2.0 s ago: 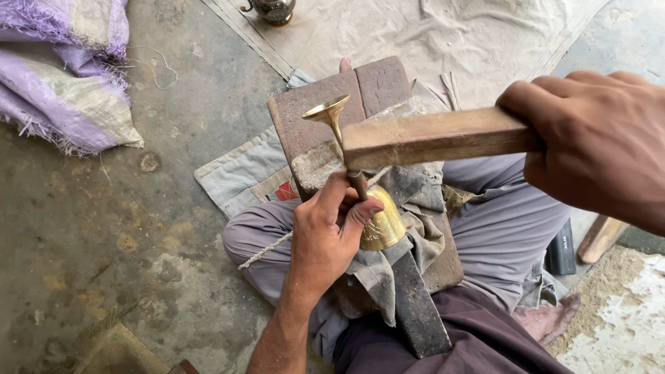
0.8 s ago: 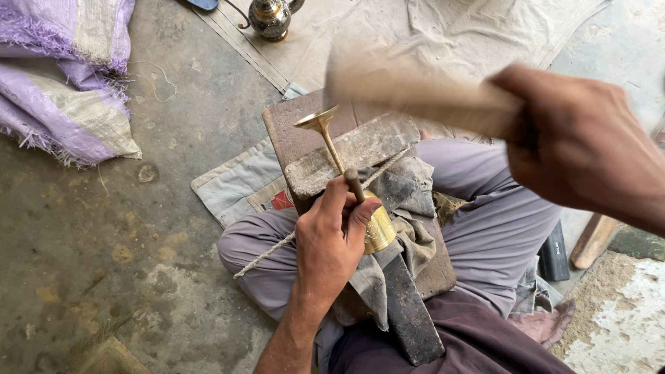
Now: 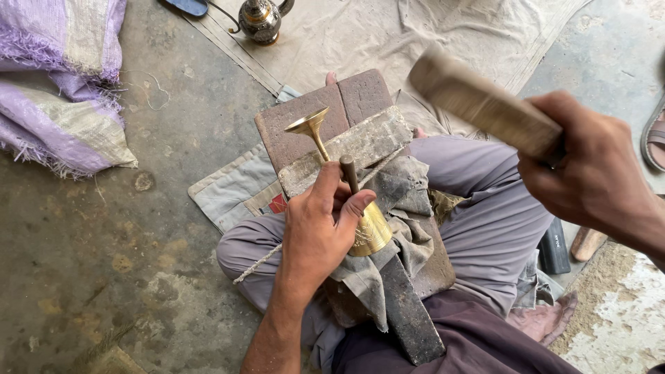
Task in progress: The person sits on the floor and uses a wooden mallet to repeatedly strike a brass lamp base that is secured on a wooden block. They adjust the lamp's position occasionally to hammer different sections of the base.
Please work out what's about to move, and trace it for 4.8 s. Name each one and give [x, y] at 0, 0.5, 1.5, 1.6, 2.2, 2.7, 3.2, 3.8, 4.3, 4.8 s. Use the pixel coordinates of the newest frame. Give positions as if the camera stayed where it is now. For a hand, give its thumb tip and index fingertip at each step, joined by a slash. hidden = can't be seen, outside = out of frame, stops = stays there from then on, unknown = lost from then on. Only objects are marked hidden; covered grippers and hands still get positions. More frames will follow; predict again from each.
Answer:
long wooden mallet stick: [509, 119] [492, 122] [460, 92] [488, 120] [523, 178] [507, 194] [501, 200] [511, 203] [515, 205] [485, 132]
small metal engraving chisel: [353, 182] [363, 185] [353, 190] [355, 189] [277, 255] [269, 279] [271, 279] [300, 223] [303, 213] [353, 197]
left hand: [376, 194]/[354, 183] [382, 203]/[363, 174] [373, 202]/[356, 189] [376, 199]/[353, 189] [291, 253]/[278, 247] [281, 277]/[267, 269] [286, 275]/[268, 267] [321, 225]/[300, 209] [331, 216]/[307, 200] [375, 203]/[355, 181]
right hand: [526, 147]/[529, 118] [513, 135]/[502, 106] [482, 126]/[474, 94] [494, 125]/[474, 92] [503, 204]/[520, 202] [489, 208]/[486, 212] [480, 216]/[476, 217] [493, 219]/[490, 219] [494, 227]/[502, 228] [479, 197]/[490, 172]

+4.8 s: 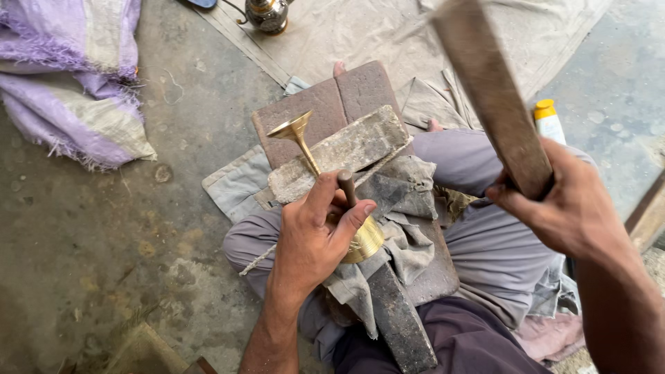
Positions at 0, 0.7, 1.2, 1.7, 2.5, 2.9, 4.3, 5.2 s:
long wooden mallet stick: [507, 125] [428, 133] [419, 126] [427, 84] [437, 104] [436, 126] [412, 117] [436, 146]
small metal engraving chisel: [351, 197] [347, 197] [347, 197] [346, 197] [341, 192] [343, 195] [340, 193] [335, 202]
left hand: [374, 204]/[354, 181] [367, 207]/[354, 189] [366, 207]/[355, 186] [363, 207]/[355, 186] [359, 200]/[345, 185] [362, 203]/[347, 189] [358, 201]/[349, 178] [348, 204]/[343, 184]
right hand: [496, 197]/[511, 169] [477, 126]/[466, 117] [469, 140]/[456, 120] [445, 162]/[441, 124] [469, 162]/[475, 115] [474, 122]/[463, 101] [471, 132]/[460, 111] [483, 145]/[473, 128]

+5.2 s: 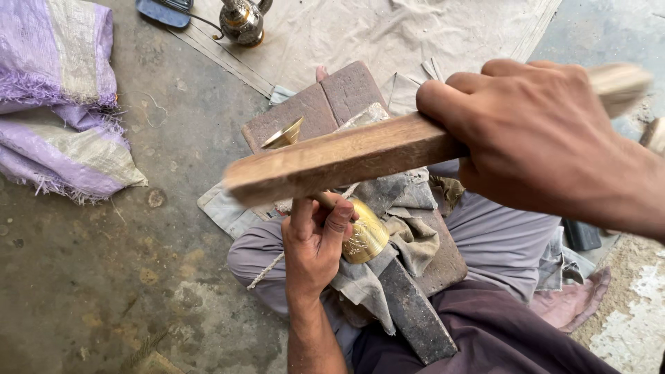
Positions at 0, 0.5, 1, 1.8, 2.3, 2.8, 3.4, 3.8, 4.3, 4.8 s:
long wooden mallet stick: [426, 138] [435, 151] [425, 146] [404, 99] [404, 121] [415, 139] [426, 132] [419, 91] [426, 134] [440, 128]
small metal engraving chisel: [334, 205] [335, 211] [350, 209] [354, 205] [354, 207] [355, 207] [354, 206] [354, 207] [355, 205] [343, 214]
left hand: [347, 205]/[339, 186] [353, 208]/[339, 204] [371, 213]/[362, 190] [373, 209]/[359, 191] [373, 212]/[359, 193] [375, 213]/[361, 197] [374, 212]/[363, 189] [373, 212]/[363, 188] [374, 211]/[363, 189] [365, 217]/[351, 202]
right hand: [471, 132]/[459, 116] [477, 160]/[462, 113] [452, 143]/[443, 122] [464, 141]/[448, 123] [447, 146]/[432, 115] [457, 144]/[431, 117] [469, 129]/[438, 98] [458, 150]/[451, 124] [484, 162]/[481, 135] [464, 180]/[456, 99]

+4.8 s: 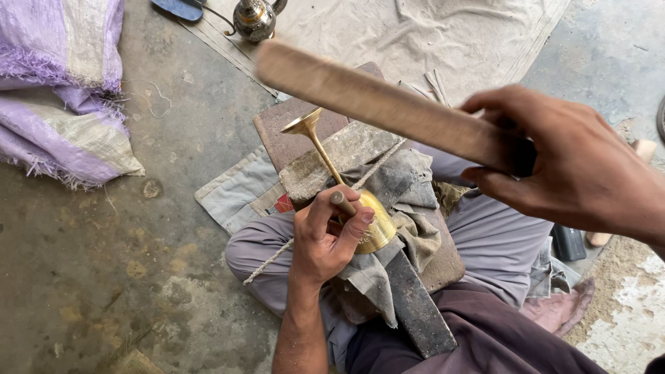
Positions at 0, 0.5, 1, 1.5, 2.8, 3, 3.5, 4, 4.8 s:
long wooden mallet stick: [447, 129] [393, 136] [393, 115] [408, 80] [384, 109] [380, 123] [439, 144] [425, 151] [430, 100]
left hand: [370, 213]/[356, 198] [364, 212]/[353, 194] [367, 212]/[356, 195] [368, 214]/[358, 194] [369, 216]/[357, 195] [369, 220]/[358, 195] [373, 222]/[365, 201] [371, 222]/[363, 197] [368, 202]/[357, 179]
right hand: [468, 180]/[464, 102] [458, 151]/[437, 125] [457, 143]/[447, 122] [459, 142]/[454, 120] [460, 141]/[453, 123] [461, 151]/[451, 129] [473, 129]/[477, 121] [485, 155]/[477, 131] [491, 126]/[483, 79]

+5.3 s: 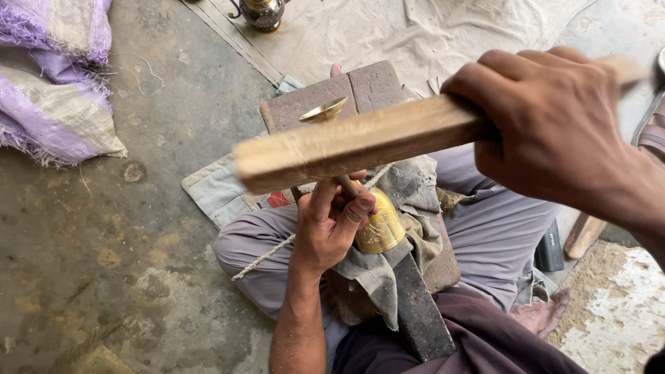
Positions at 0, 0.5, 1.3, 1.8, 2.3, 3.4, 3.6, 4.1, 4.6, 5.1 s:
long wooden mallet stick: [431, 123] [405, 113] [397, 70] [426, 124] [445, 116] [435, 125] [395, 119] [371, 89] [380, 118] [408, 125]
left hand: [372, 200]/[364, 174] [370, 199]/[363, 178] [369, 202]/[362, 180] [369, 207]/[362, 191] [366, 205]/[360, 183] [367, 204]/[360, 192] stops
right hand: [478, 113]/[462, 90] [468, 115]/[449, 89] [456, 97]/[456, 71] [453, 98]/[448, 93] [470, 97]/[470, 91] [452, 103]/[451, 102] [461, 111]/[449, 112] [455, 97]/[449, 75] [454, 110]/[437, 94] [462, 109]/[444, 101]

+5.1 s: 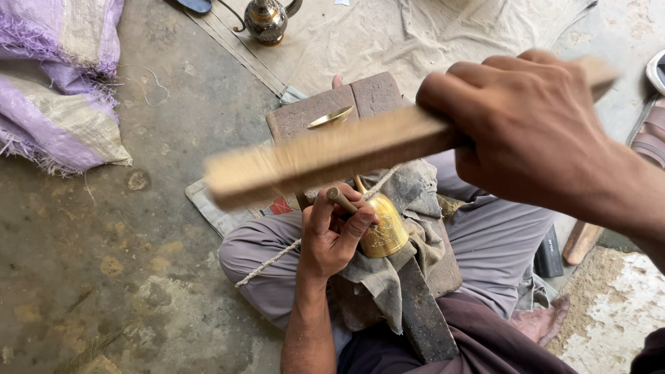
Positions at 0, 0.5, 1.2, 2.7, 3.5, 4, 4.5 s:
long wooden mallet stick: [410, 133] [507, 168] [487, 292] [487, 292] [487, 292] [439, 243] [508, 161]
small metal engraving chisel: [348, 207] [241, 246] [227, 236] [224, 238] [222, 245] [321, 215] [379, 188]
left hand: [369, 214]/[361, 198] [244, 239]/[237, 235] [224, 225]/[222, 225] [220, 228]/[220, 227] [222, 235]/[217, 236] [340, 219]/[324, 199] [397, 205]/[380, 171]
right hand: [461, 118]/[444, 110] [504, 203]/[517, 187] [503, 278]/[491, 275] [640, 360]/[602, 368] [537, 214]/[518, 224] [438, 256]/[448, 237] [489, 204]/[502, 183]

